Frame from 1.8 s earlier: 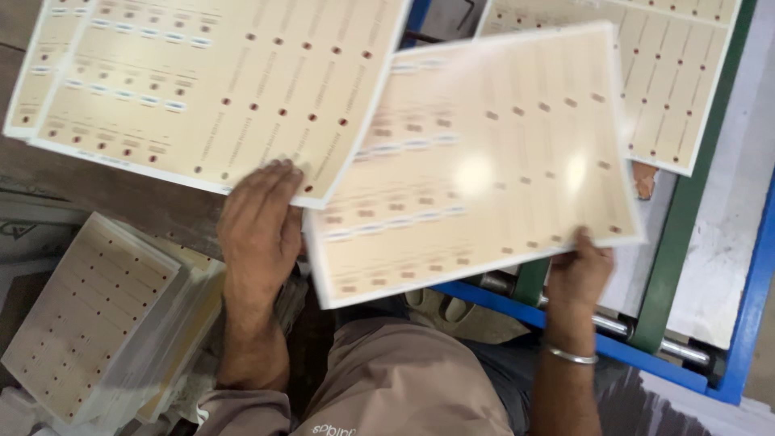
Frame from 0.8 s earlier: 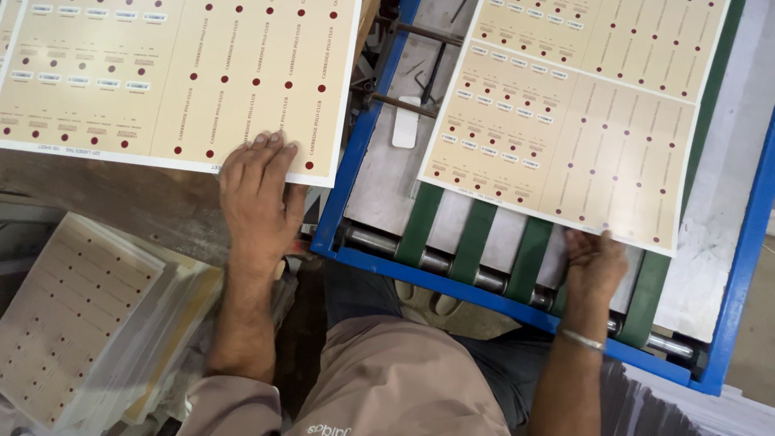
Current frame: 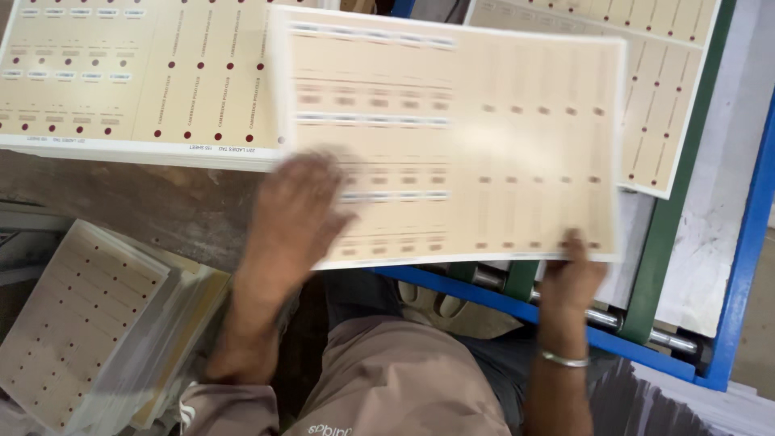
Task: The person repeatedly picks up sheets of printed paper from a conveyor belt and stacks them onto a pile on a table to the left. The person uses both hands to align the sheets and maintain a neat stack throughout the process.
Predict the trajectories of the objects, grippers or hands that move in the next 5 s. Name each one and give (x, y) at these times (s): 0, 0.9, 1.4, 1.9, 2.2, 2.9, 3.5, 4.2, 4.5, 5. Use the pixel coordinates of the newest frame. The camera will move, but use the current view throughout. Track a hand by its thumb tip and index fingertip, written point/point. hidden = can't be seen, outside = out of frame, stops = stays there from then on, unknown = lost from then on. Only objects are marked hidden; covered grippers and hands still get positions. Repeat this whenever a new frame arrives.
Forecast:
cream printed sheet: (451, 143) (550, 175) (601, 44) (601, 44) (601, 44) (601, 44) (601, 44) (601, 44) (601, 44) hidden
cream printed sheet: (145, 67) (158, 76) (165, 64) (372, 126) (554, 162) (552, 189) (607, 31) stops
cream printed sheet: hidden hidden hidden (138, 64) (138, 64) (190, 58) (187, 67) (399, 124) (557, 165) (550, 208)
cream printed sheet: hidden hidden hidden hidden hidden hidden hidden (159, 57) (159, 57) (190, 60)
left hand: (355, 217)/(339, 176) (293, 182)/(286, 154) (255, 160)/(253, 135) (430, 272)/(429, 223) (312, 177)/(288, 134) (301, 181)/(296, 146) (283, 183)/(279, 144) (431, 277)/(432, 227) (317, 174)/(293, 122) (295, 174)/(297, 144)
right hand: (572, 230)/(580, 222) (635, 253)/(634, 243) (533, 247)/(520, 238) (490, 232)/(497, 209) (628, 257)/(638, 246) (616, 282)/(625, 274) (557, 265)/(546, 254) (504, 242)/(503, 237) (629, 267)/(650, 260) (620, 298)/(640, 291)

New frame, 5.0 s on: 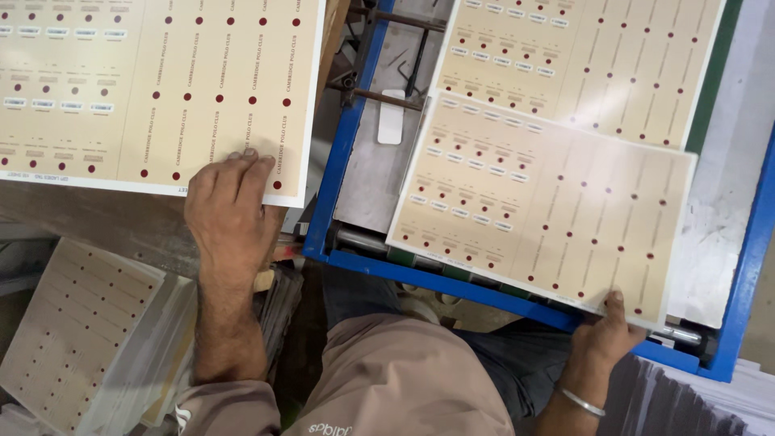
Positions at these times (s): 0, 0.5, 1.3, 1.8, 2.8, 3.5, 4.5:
cream printed sheet: (541, 208) (545, 173) (591, 16) stops
cream printed sheet: (133, 87) (127, 93) (310, 157) (573, 162) (551, 157) (579, 66) (579, 66)
cream printed sheet: hidden hidden (90, 73) (120, 79) (142, 87) (128, 94) (563, 211)
left hand: (271, 188)/(270, 159) (265, 188)/(269, 162) (441, 285)/(452, 253) (291, 196)/(255, 137) (249, 198)/(253, 157) (220, 180)/(224, 148) (267, 202)/(268, 174)
right hand: (616, 294)/(637, 286) (610, 258)/(611, 247) (456, 257)/(447, 239) (653, 268)/(671, 274) (650, 245)/(659, 242) (512, 260)/(503, 247) (644, 290)/(659, 290)

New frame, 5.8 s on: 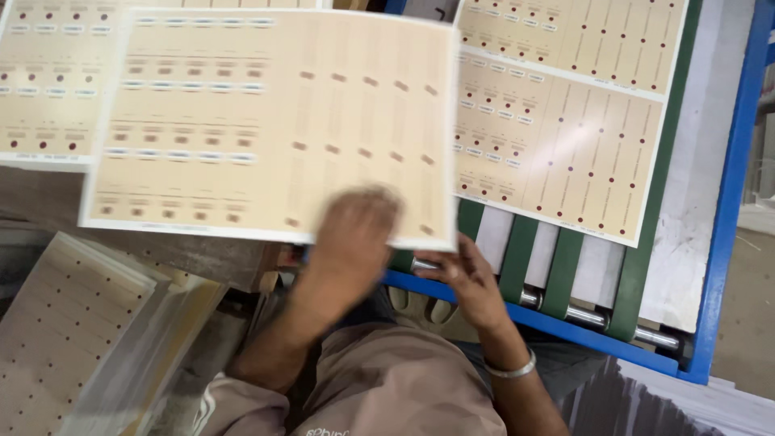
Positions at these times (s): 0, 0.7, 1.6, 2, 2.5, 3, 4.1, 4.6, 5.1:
cream printed sheet: (276, 124) (552, 187) (531, 178) (595, 48) stops
cream printed sheet: (79, 73) (150, 78) (174, 83) (158, 85) (398, 164) (566, 222) (651, 241) stops
cream printed sheet: hidden hidden hidden hidden (135, 82) (164, 92) (175, 128) (216, 121) (426, 218)
left hand: (382, 238)/(394, 203) (309, 188)/(282, 136) (285, 180)/(285, 156) (227, 187)/(240, 150) (393, 268)/(385, 220) (300, 178)/(282, 150) (251, 200)/(235, 179) (249, 189)/(246, 172) (387, 277)/(378, 235)
right hand: (449, 266)/(440, 233) (625, 270)/(638, 268) (611, 257)/(614, 247) (511, 260)/(501, 248) (519, 243)/(514, 249) (637, 296)/(648, 287) (563, 294)/(563, 281) (536, 285)/(530, 269) (528, 268)/(527, 261)

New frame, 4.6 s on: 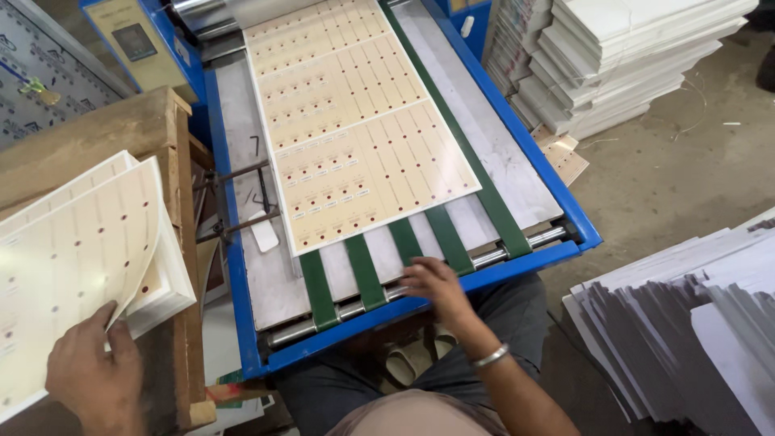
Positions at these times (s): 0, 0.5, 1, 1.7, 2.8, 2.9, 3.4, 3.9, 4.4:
cream printed sheet: (61, 279) (252, 252) (401, 218) (368, 204) (222, 139) stops
cream printed sheet: hidden outside outside outside (228, 242) (315, 212) (363, 228) (344, 210) (205, 134)
cream printed sheet: hidden hidden hidden hidden outside outside outside outside (7, 284)
left hand: (128, 327)/(118, 313) (275, 323)/(247, 293) (156, 306)/(135, 293) (140, 304)/(115, 301) (226, 319)/(189, 289) (180, 313)/(135, 288) (132, 308)/(114, 297) (141, 320)/(122, 298) (152, 313)/(137, 289)
right hand: (415, 267)/(410, 260) (411, 261)/(410, 257) (500, 238)/(510, 234) (457, 228)/(452, 226) (412, 234)/(417, 225) (444, 223)/(451, 214) (482, 244)/(485, 235) (454, 243)/(448, 241) (369, 272)/(362, 263)

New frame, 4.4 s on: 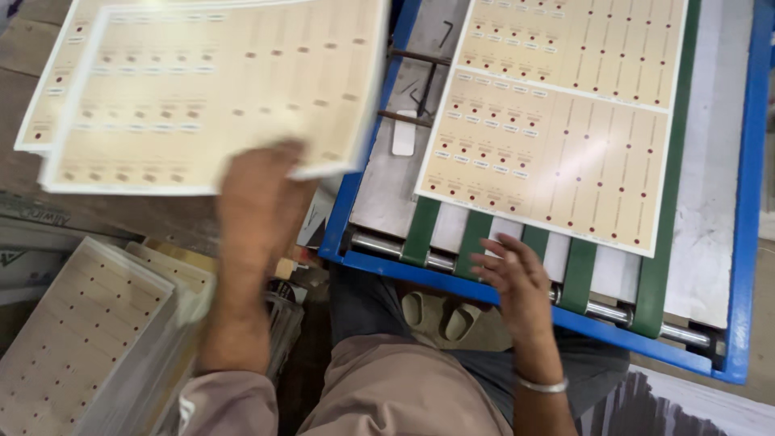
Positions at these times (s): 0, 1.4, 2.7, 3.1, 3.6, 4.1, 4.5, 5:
cream printed sheet: (218, 94) (537, 205) (552, 60) stops
cream printed sheet: (51, 79) (196, 80) (338, 144) (514, 155) (543, 208) (530, 178) (548, 75) (548, 75)
cream printed sheet: hidden (180, 71) (180, 71) (180, 71) (200, 77) (194, 83) (188, 80) (347, 134)
left hand: (305, 184)/(305, 156) (308, 168)/(281, 138) (405, 250)/(418, 221) (334, 185)/(309, 142) (283, 165)/(276, 143) (291, 165)/(274, 145) (262, 172)/(266, 140) (419, 274)/(418, 215)
right hand: (506, 257)/(496, 240) (628, 282)/(641, 275) (466, 263)/(462, 238) (590, 248)/(607, 240) (612, 291)/(626, 288) (609, 256)/(602, 247) (549, 261)/(538, 253) (477, 240)/(478, 232)

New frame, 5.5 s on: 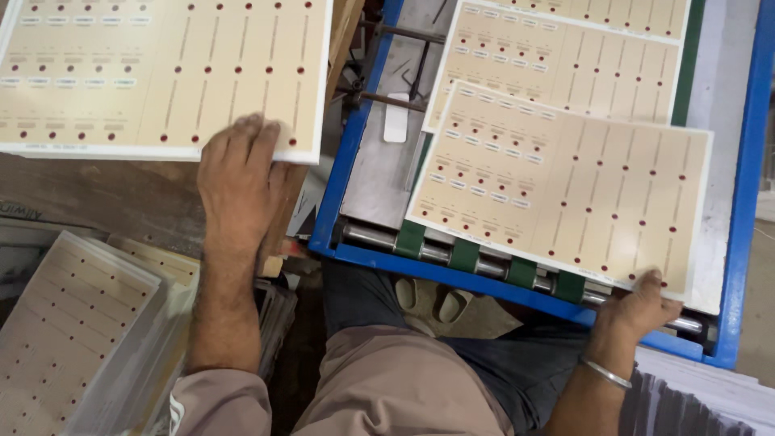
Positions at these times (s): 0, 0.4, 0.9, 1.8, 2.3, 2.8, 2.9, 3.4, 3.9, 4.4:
cream printed sheet: (559, 190) (540, 205) (539, 174) (563, 52) stops
cream printed sheet: (151, 70) (159, 70) (163, 79) (400, 142) (564, 200) (539, 203) (538, 198) (538, 159) stops
cream printed sheet: hidden hidden hidden (138, 69) (161, 71) (162, 76) (169, 79) (181, 82) (379, 137) (557, 202)
cream printed sheet: hidden hidden hidden hidden hidden hidden hidden hidden (134, 65) (161, 69)
left hand: (280, 154)/(273, 124) (275, 154)/(268, 130) (259, 164)/(268, 135) (380, 231)/(368, 175) (281, 155)/(279, 131) (284, 152)/(273, 125) (288, 153)/(274, 129) (272, 171)/(281, 135) (414, 252)/(409, 198) (279, 152)/(274, 116)
right hand: (652, 269)/(664, 264) (640, 289)/(645, 281) (603, 259)/(593, 248) (540, 227)/(544, 223) (646, 291)/(656, 287) (625, 285)/(628, 277) (623, 277)/(621, 269) (518, 263)/(508, 251) (508, 239)/(510, 231) (645, 286)/(657, 278)

